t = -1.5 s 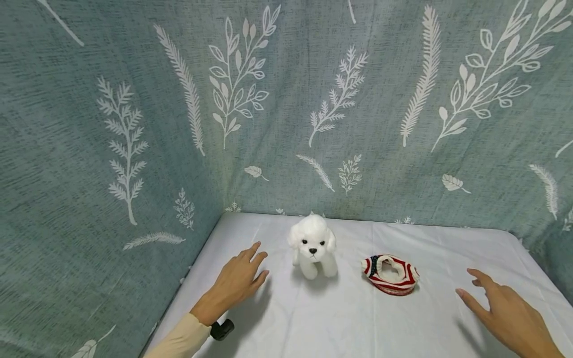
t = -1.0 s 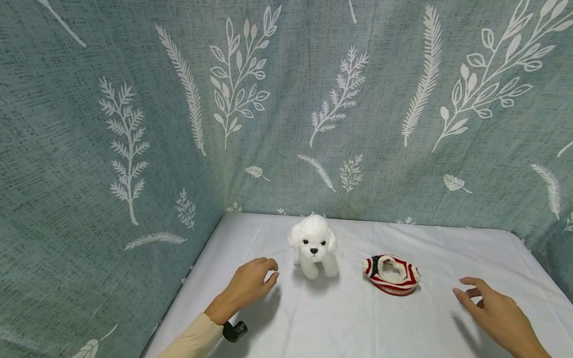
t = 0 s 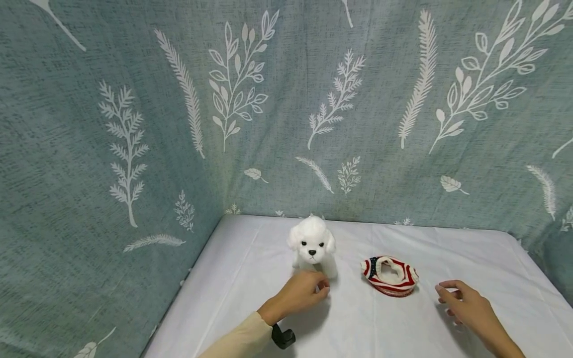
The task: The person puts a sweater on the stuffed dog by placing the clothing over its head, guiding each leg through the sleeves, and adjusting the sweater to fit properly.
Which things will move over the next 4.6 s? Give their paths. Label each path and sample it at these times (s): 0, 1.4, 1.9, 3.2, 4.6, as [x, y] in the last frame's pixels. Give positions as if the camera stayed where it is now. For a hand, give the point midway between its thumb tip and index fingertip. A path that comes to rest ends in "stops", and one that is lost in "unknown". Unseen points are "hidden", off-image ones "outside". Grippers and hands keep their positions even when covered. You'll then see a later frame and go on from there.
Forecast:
red and white striped sweater: [389, 275] [389, 275] [392, 276] [394, 277] [396, 252]
left hand: [321, 287] [368, 261] [371, 267] [375, 270] [377, 246]
right hand: [428, 283] [402, 267] [392, 272] [392, 277] [390, 251]

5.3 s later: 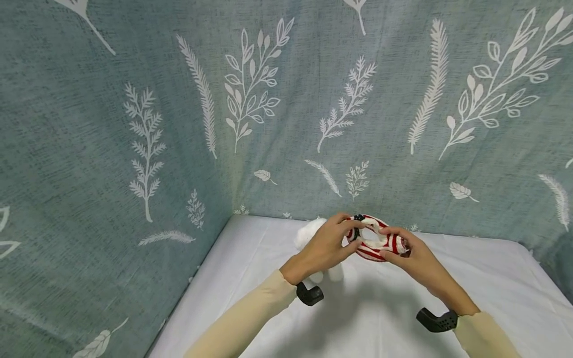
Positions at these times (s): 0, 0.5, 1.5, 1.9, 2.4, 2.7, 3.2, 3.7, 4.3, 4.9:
white stuffed dog: [308, 239] [308, 239] [308, 239] [308, 239] [308, 239] [308, 239] [318, 251] [325, 255] stops
red and white striped sweater: [373, 239] [349, 230] [317, 225] [317, 226] [317, 227] [316, 229] [316, 234] [323, 241] stops
left hand: [355, 234] [330, 226] [300, 222] [299, 223] [301, 223] [303, 225] [300, 228] [308, 233] [313, 230] [299, 239]
right hand: [372, 240] [348, 230] [319, 222] [319, 220] [318, 221] [315, 224] [320, 224] [321, 228] [325, 229] [320, 235]

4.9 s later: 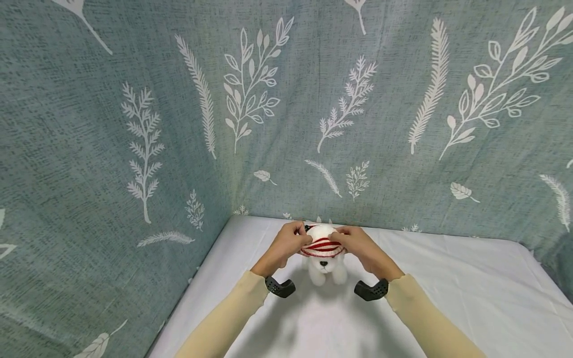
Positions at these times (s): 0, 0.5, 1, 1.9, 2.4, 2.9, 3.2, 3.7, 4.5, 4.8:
red and white striped sweater: [322, 245] [326, 241] [326, 247] [329, 252] [327, 251] [326, 255] [325, 257] [328, 261] stops
left hand: [299, 240] [308, 235] [307, 241] [314, 233] [309, 233] [308, 238] [307, 241] [306, 245] [309, 241] [310, 241]
right hand: [320, 235] [323, 233] [329, 234] [328, 237] [326, 237] [326, 244] [327, 245] [332, 245] [333, 241] [331, 240]

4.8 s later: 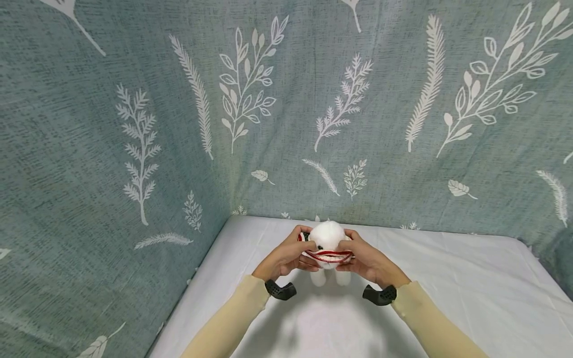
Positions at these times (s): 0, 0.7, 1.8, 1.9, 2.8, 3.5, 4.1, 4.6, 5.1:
red and white striped sweater: [329, 257] [328, 264] stops
right hand: [329, 239] [330, 244] [331, 247] [332, 248] [330, 246] [331, 247] [334, 248] [335, 252] [334, 252]

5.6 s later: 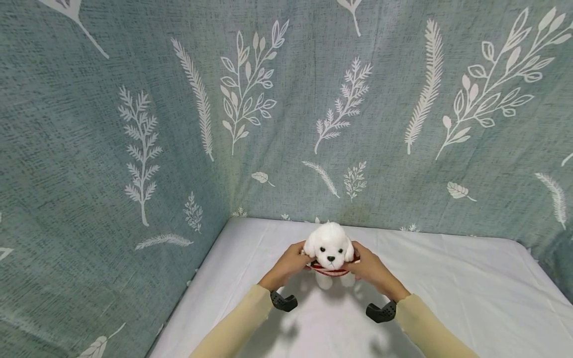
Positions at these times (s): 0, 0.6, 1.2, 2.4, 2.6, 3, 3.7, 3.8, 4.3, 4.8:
white stuffed dog: [330, 255] [331, 256] [336, 261] [336, 274] [337, 274] [338, 275] stops
red and white striped sweater: [330, 271] [332, 272] [336, 260] [337, 252] [339, 251] [342, 252] [349, 250] [349, 251] [346, 257] [349, 262]
left hand: [311, 250] [316, 254] [320, 253] [315, 254] [318, 257] [331, 263] [343, 263] [341, 261] [339, 256] [337, 262]
right hand: [333, 254] [333, 258] [339, 257] [347, 257] [343, 260] [342, 260] [348, 250] [349, 249] [341, 258] [353, 253]

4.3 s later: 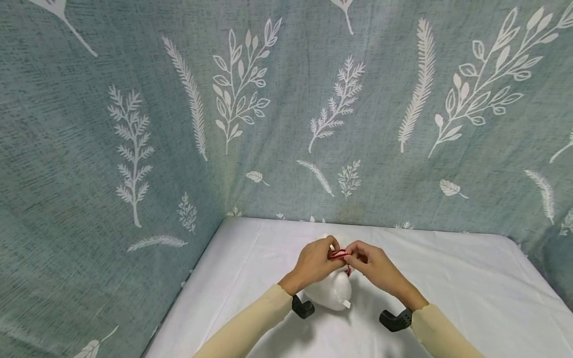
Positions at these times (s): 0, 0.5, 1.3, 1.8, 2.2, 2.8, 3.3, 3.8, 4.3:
left hand: [334, 254] [331, 260] [329, 264] [334, 263] [336, 262] [327, 262] [328, 268] [332, 267] [331, 264]
right hand: [336, 256] [347, 251] [349, 260] [347, 252] [347, 256] [350, 266] [348, 262] [352, 258] [351, 252]

